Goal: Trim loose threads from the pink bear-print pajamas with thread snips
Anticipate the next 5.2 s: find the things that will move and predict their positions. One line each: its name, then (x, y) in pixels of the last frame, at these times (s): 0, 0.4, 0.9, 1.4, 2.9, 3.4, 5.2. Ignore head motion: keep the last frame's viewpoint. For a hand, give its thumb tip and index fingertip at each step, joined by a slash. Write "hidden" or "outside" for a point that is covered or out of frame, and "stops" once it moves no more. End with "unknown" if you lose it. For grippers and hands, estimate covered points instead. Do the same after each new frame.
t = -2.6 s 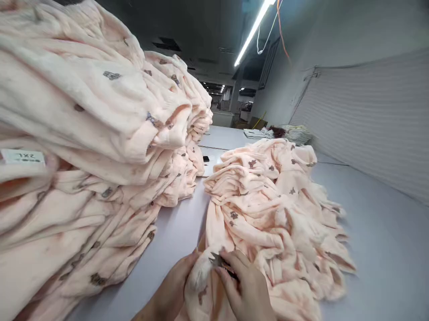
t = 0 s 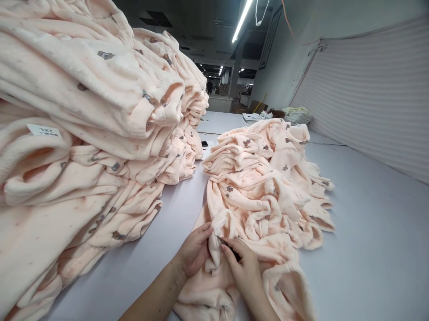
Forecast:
black thread snips: (230, 249) (199, 292) (244, 274) (234, 271) (241, 260) (245, 276) hidden
pink bear-print pajama garment: (216, 254) (210, 246) (217, 251) (220, 249) (234, 250) (238, 253) (273, 218)
left hand: (215, 227)/(221, 225) (184, 239)/(190, 233) (195, 276)/(193, 275) (202, 276)/(203, 267) (221, 254)/(232, 242) (217, 257)/(233, 247) (293, 203)/(290, 204)
right hand: (225, 244)/(220, 239) (208, 299)/(199, 290) (245, 277)/(239, 268) (229, 274)/(224, 259) (238, 263)/(231, 252) (241, 277)/(237, 262) unknown

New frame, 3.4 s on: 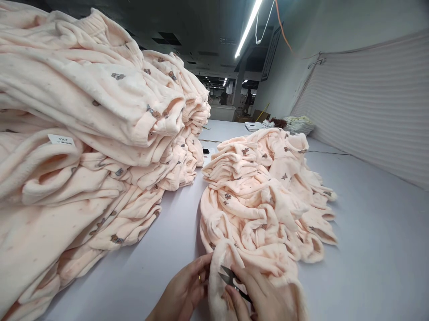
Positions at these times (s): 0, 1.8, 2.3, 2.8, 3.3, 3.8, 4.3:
black thread snips: (236, 284) hidden (368, 291) outside outside outside outside
pink bear-print pajama garment: (228, 259) (269, 227) (271, 224) (276, 218) stops
pink bear-print pajama top: (285, 169) (285, 169) (299, 224) (309, 248) (314, 248) stops
left hand: (208, 262)/(223, 252) (289, 211)/(287, 213) unknown

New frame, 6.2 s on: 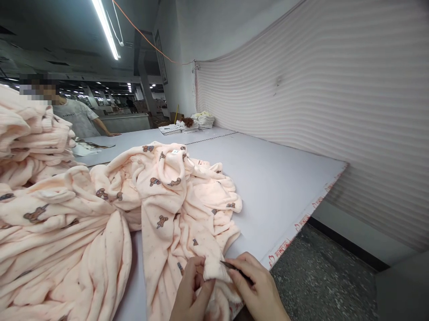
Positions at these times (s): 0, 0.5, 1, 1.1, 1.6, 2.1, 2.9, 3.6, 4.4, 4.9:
black thread snips: (236, 270) (235, 261) (230, 274) (233, 272) (231, 281) outside (233, 237) (236, 248) (220, 256) (229, 253)
pink bear-print pajama top: (181, 232) (182, 232) (182, 232) (181, 233) (181, 236) (177, 241) (176, 204) (175, 205) stops
left hand: (209, 276)/(208, 265) (211, 271)/(218, 272) (207, 276)/(216, 273) (208, 277)/(216, 274) (193, 314)/(199, 274) outside unknown
right hand: (232, 277)/(223, 264) (231, 260)/(230, 258) (225, 279)/(219, 267) (225, 276)/(219, 270) (224, 285)/(221, 280) outside (236, 239)/(230, 236) (230, 246)/(231, 244) (217, 258)/(209, 247) (229, 254)/(223, 247)

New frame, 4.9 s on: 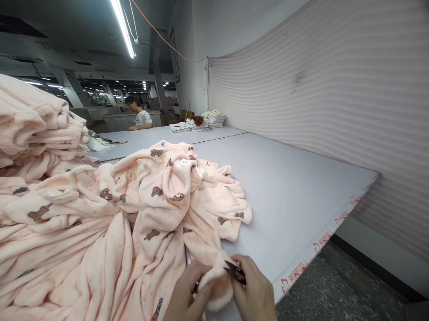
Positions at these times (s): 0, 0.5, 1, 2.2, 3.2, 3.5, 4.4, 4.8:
black thread snips: (235, 272) (231, 275) (229, 272) (244, 227) (234, 248) (229, 248) (239, 258) (239, 265)
pink bear-print pajama top: (176, 214) (177, 213) (177, 213) (180, 202) (180, 205) (179, 205) stops
left hand: (214, 279)/(216, 277) (206, 259)/(218, 259) (206, 262)/(217, 259) unknown
right hand: (235, 273)/(229, 263) (227, 275)/(219, 270) (223, 274)/(217, 266) (237, 231)/(230, 226) (227, 247)/(224, 241) (225, 250)/(220, 242) (250, 264)/(235, 242) (234, 259)/(233, 255)

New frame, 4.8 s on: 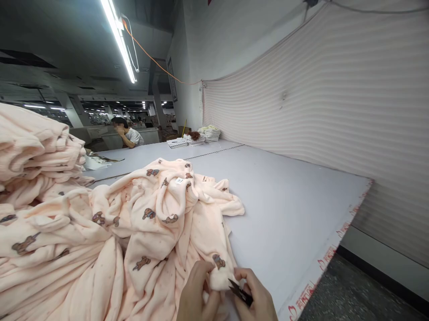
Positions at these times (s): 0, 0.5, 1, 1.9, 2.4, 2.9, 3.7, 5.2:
black thread snips: (241, 293) (241, 282) (239, 263) (221, 241) (245, 241) (237, 240) (221, 257) (224, 252)
left hand: (217, 287)/(220, 273) (215, 286)/(217, 275) (215, 268)/(221, 272) (135, 235)/(149, 224) (182, 266)/(184, 262) unknown
right hand: (234, 286)/(234, 281) (232, 286)/(223, 273) (231, 260)/(233, 262) (230, 249)/(220, 236) (240, 243)/(231, 234) (228, 236)/(223, 240) (219, 258)/(214, 254) (218, 249)/(212, 246)

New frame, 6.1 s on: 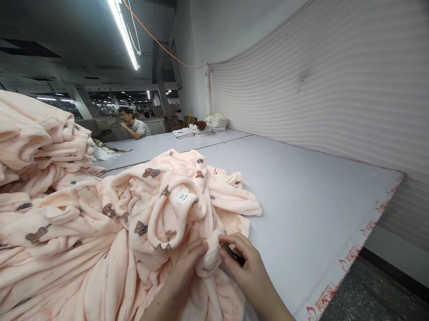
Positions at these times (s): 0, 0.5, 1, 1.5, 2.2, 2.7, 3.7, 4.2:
black thread snips: (234, 255) (235, 255) (228, 248) (233, 250) (243, 236) (245, 255) (236, 238) hidden
left hand: (209, 242)/(216, 245) (212, 240)/(218, 244) (211, 240)/(219, 236) (209, 236)/(222, 233) (211, 280)/(212, 283) (226, 255)/(226, 246) (215, 231)/(209, 226) unknown
right hand: (224, 249)/(217, 241) (230, 257)/(226, 245) (226, 250)/(220, 240) (229, 251)/(223, 241) (251, 240)/(240, 235) (232, 252)/(225, 246) (231, 240)/(228, 231) unknown

